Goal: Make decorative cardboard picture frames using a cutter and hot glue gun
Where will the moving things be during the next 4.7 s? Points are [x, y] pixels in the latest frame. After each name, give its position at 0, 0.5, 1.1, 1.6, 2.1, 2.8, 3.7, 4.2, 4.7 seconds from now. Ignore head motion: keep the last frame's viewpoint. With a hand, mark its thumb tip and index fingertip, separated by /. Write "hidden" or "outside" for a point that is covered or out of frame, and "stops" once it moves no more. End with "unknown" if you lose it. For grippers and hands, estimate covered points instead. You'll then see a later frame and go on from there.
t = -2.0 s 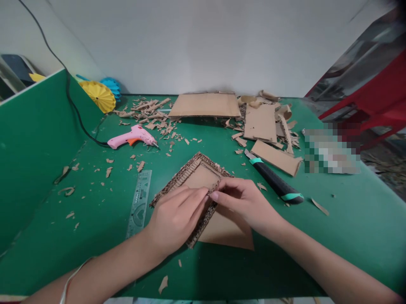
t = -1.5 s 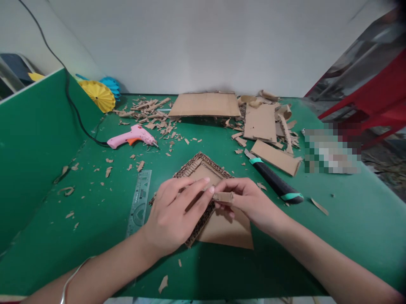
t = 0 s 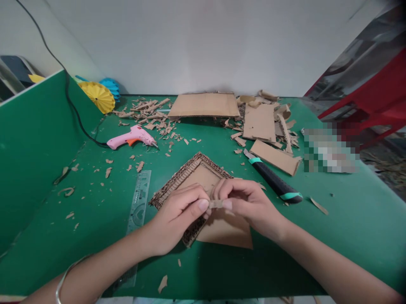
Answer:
thin corrugated cardboard strip: [216, 204] [207, 182] [211, 187] [207, 175] [212, 188] [214, 185] stops
left hand: [208, 199]/[209, 218] [199, 194]/[205, 193] [204, 203]/[208, 196] [198, 184]/[204, 186] [208, 200]/[215, 191] [203, 197]/[210, 195] [202, 198]/[208, 195] [203, 197]/[208, 197] [210, 197]/[213, 195]
right hand: [219, 203]/[224, 209] [228, 172]/[227, 174] [211, 199]/[212, 203] [244, 160]/[240, 169] [214, 193]/[214, 195] [211, 194]/[213, 203] [211, 195]/[211, 199] [211, 196]/[210, 202] [215, 196]/[215, 200]

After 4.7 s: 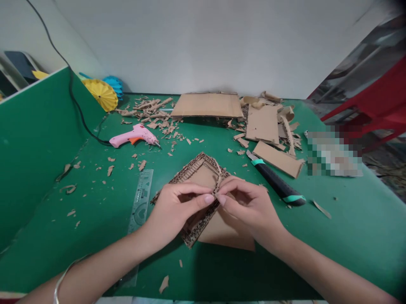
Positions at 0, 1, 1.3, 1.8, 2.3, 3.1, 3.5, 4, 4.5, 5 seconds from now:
left hand: [214, 198]/[217, 196] [207, 202]/[215, 195] [209, 203]/[217, 198] [209, 195]/[215, 198] [207, 201]/[217, 196] [209, 202]/[215, 197] [212, 195]/[219, 205] [205, 198]/[215, 193] [206, 201]/[215, 193] [208, 201]/[216, 196]
right hand: [218, 196]/[219, 201] [216, 195]/[216, 199] [216, 197]/[218, 204] [229, 190]/[228, 202] [218, 195]/[219, 208] [221, 196]/[220, 209] [221, 198]/[218, 209] [216, 195]/[219, 209] [219, 192]/[221, 212] [221, 194]/[223, 213]

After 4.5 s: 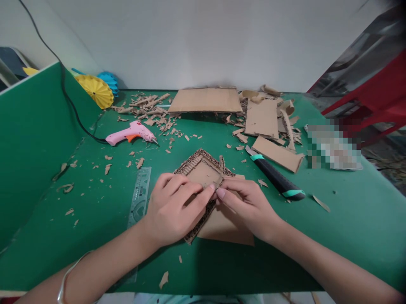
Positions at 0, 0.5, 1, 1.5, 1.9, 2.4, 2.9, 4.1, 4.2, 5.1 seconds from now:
thin corrugated cardboard strip: [218, 182] [219, 182] [218, 181] [217, 181] [216, 183] [215, 187] [214, 183] [214, 187] [215, 188] [208, 192]
right hand: [217, 189]/[220, 208] [219, 190]/[221, 209] [219, 190]/[221, 206] [220, 189]/[218, 195] [220, 189]/[217, 196] [220, 194]/[217, 201] [212, 192]/[210, 200] stops

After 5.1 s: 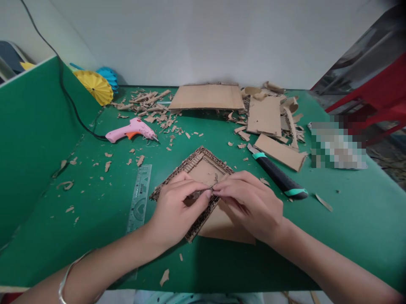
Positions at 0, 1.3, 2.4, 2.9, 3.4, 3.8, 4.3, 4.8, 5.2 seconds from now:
thin corrugated cardboard strip: [209, 190] [207, 180] [219, 187] [215, 183] [217, 182] [216, 183] [217, 182] [217, 186] [208, 179]
left hand: [209, 191]/[214, 193] [200, 176]/[202, 185] [207, 196]/[216, 194] [201, 193]/[209, 187] [203, 194]/[212, 185] [207, 195]/[212, 188] [208, 197]/[213, 189] [211, 195]/[217, 194] [199, 181]/[203, 193]
right hand: [221, 195]/[215, 198] [229, 190]/[231, 207] [216, 195]/[218, 197] [210, 197]/[214, 196] [217, 189]/[216, 203] [216, 192]/[215, 205] [216, 193]/[216, 203] [220, 193]/[218, 202] [220, 191]/[221, 203]

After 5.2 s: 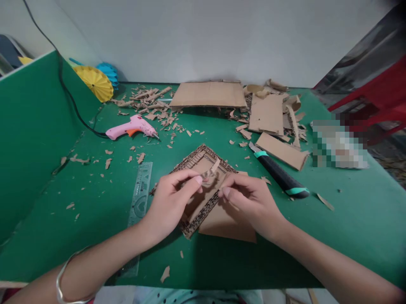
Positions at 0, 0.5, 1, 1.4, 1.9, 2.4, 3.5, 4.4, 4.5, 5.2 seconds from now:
thin corrugated cardboard strip: [209, 177] [215, 188] [217, 189] [217, 185] [215, 186] [211, 193] [215, 186] stops
left hand: [200, 178]/[205, 191] [212, 198]/[215, 193] [210, 192]/[213, 203] [204, 185]/[212, 192] [209, 191]/[212, 196] [216, 199]/[214, 200] [207, 195]/[214, 186] [213, 189]/[217, 200] [208, 181]/[208, 200] [207, 194]/[215, 186]
right hand: [221, 189]/[222, 201] [219, 191]/[217, 197] [222, 195]/[222, 210] [221, 190]/[233, 207] [217, 190]/[217, 199] [217, 195]/[221, 208] [216, 191]/[217, 201] [222, 191]/[221, 199] [222, 192]/[221, 198] [214, 188]/[213, 197]

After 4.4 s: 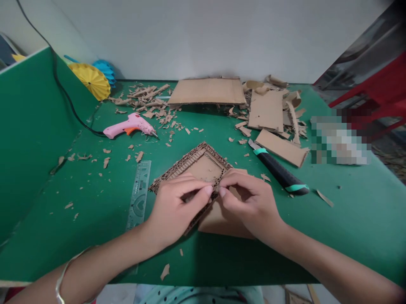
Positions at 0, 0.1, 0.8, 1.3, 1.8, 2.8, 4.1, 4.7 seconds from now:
left hand: [212, 187]/[216, 198] [206, 179]/[207, 198] [206, 192]/[214, 184] [209, 184]/[217, 189] [204, 192]/[213, 182] [214, 190]/[218, 194] [210, 195]/[218, 187] [202, 185]/[214, 179]
right hand: [221, 189]/[220, 197] [221, 190]/[220, 196] [213, 187]/[212, 195] [218, 189]/[215, 195] [213, 186]/[212, 192] [221, 191]/[219, 199] [221, 186]/[219, 198] [217, 181]/[216, 194]

